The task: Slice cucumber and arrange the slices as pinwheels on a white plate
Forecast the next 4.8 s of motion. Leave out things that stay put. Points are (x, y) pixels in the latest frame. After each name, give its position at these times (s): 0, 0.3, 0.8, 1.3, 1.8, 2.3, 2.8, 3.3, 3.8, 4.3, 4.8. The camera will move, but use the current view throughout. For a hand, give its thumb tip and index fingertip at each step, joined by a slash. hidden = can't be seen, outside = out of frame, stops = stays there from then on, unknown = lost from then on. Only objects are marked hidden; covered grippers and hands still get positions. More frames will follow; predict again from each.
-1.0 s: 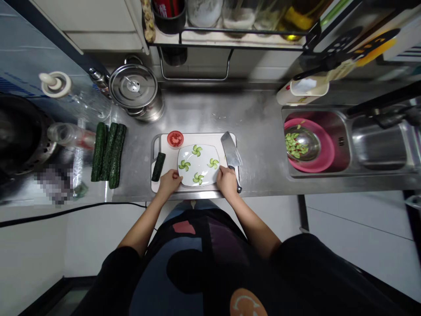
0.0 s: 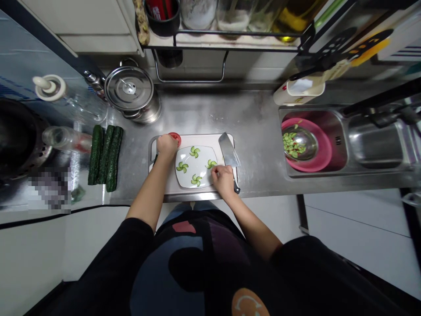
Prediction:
left hand: (173, 141)/(173, 143) (175, 141)/(175, 142) (200, 155)/(194, 157) (195, 153)/(193, 150) (193, 154)/(192, 149) (189, 151)/(189, 148) (167, 142)/(168, 141) (175, 141)/(172, 144) (202, 171)/(202, 172) (207, 173)/(208, 175) (208, 166)/(209, 168)
right hand: (214, 171)/(211, 174) (212, 168)/(211, 171) (197, 155)/(195, 155) (197, 151)/(196, 154) (199, 151)/(199, 154) (199, 151)/(198, 154) (197, 160)/(196, 163) (197, 162)/(196, 164) (207, 166)/(207, 169) (212, 170)/(211, 173) (216, 163)/(213, 165)

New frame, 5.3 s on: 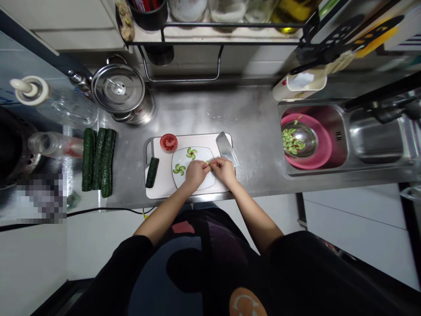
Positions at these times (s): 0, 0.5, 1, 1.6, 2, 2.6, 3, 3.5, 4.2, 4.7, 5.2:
left hand: (207, 167)/(207, 171) (207, 168)/(208, 170) (206, 167)/(207, 169) (206, 167)/(207, 171) (208, 167)/(207, 170) (208, 168)/(207, 170) (206, 169)/(206, 170) (163, 154)/(165, 153) (164, 145)/(161, 146) (182, 166)/(182, 167) (194, 185)/(194, 187)
right hand: (213, 165)/(208, 165) (213, 165)/(208, 166) (213, 165)/(208, 165) (213, 166)/(210, 167) (214, 166)/(210, 167) (214, 165)/(210, 166) (214, 167)/(212, 166) (215, 169)/(214, 170) (203, 181)/(201, 183) (201, 179)/(198, 179) (196, 186)/(196, 186)

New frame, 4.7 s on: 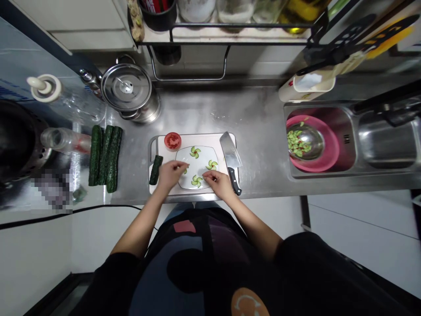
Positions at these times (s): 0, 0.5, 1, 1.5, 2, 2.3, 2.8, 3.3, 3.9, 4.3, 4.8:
left hand: (186, 164)/(186, 165) (197, 183)/(197, 185) (195, 183)/(196, 184) (195, 183)/(196, 185) (195, 182)/(197, 183) (194, 181)/(196, 183) (166, 149)/(166, 148) (174, 145)/(173, 145) (179, 162)/(180, 165) (183, 168)/(183, 171) (181, 171)/(182, 172)
right hand: (204, 177)/(201, 178) (199, 184)/(199, 185) (200, 181)/(200, 184) (201, 181)/(200, 183) (200, 182)/(200, 184) (201, 181)/(201, 184) (202, 182)/(199, 184) (202, 181)/(200, 183) (194, 170)/(192, 170) (185, 169)/(185, 169) (185, 168)/(184, 169)

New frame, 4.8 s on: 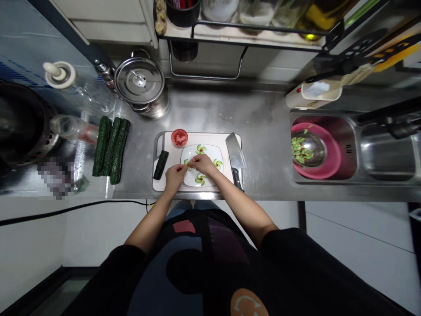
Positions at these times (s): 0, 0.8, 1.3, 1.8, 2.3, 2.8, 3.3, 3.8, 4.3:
left hand: (186, 167)/(187, 168) (186, 165)/(186, 168) (184, 165)/(184, 169) (178, 167)/(177, 166) (183, 179)/(182, 175) (181, 181)/(179, 177) (180, 182)/(178, 178) (181, 182)/(178, 178) (183, 182)/(181, 176)
right hand: (190, 164)/(188, 166) (192, 164)/(187, 165) (192, 164)/(187, 165) (220, 162)/(215, 160) (224, 177)/(222, 173) (219, 178)/(220, 175) stops

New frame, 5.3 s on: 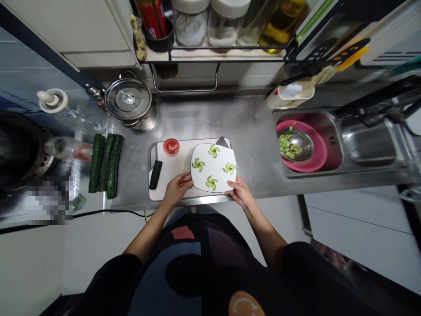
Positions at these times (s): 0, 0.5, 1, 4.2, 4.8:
white square plate: (213, 168) (311, 166) (333, 152) (309, 179) (309, 179)
left hand: (193, 182)/(190, 174) (180, 177)/(177, 175) (177, 176)/(173, 174) (175, 173)/(173, 172) (175, 172)/(174, 171)
right hand: (227, 182)/(226, 176) (309, 177)/(314, 179) (331, 156)/(339, 150) unknown

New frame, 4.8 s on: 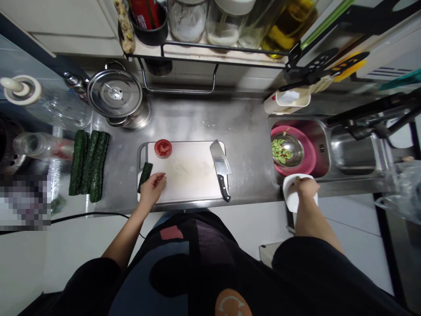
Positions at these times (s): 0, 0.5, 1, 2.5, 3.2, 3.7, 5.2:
white square plate: (300, 192) (300, 192) (306, 194) (184, 123) stops
short dark green cucumber piece: (145, 176) (145, 176) (145, 176) (145, 176) (146, 174) (173, 177) (180, 179)
kitchen knife with black handle: (221, 168) (221, 168) (221, 168) (221, 168) (221, 168) (222, 167) (188, 177)
left hand: (166, 177)/(165, 175) (165, 178)/(164, 175) (165, 179)/(164, 176) (157, 182)/(158, 179) (151, 175)/(144, 168) (171, 182)/(172, 174) (179, 182)/(180, 177)

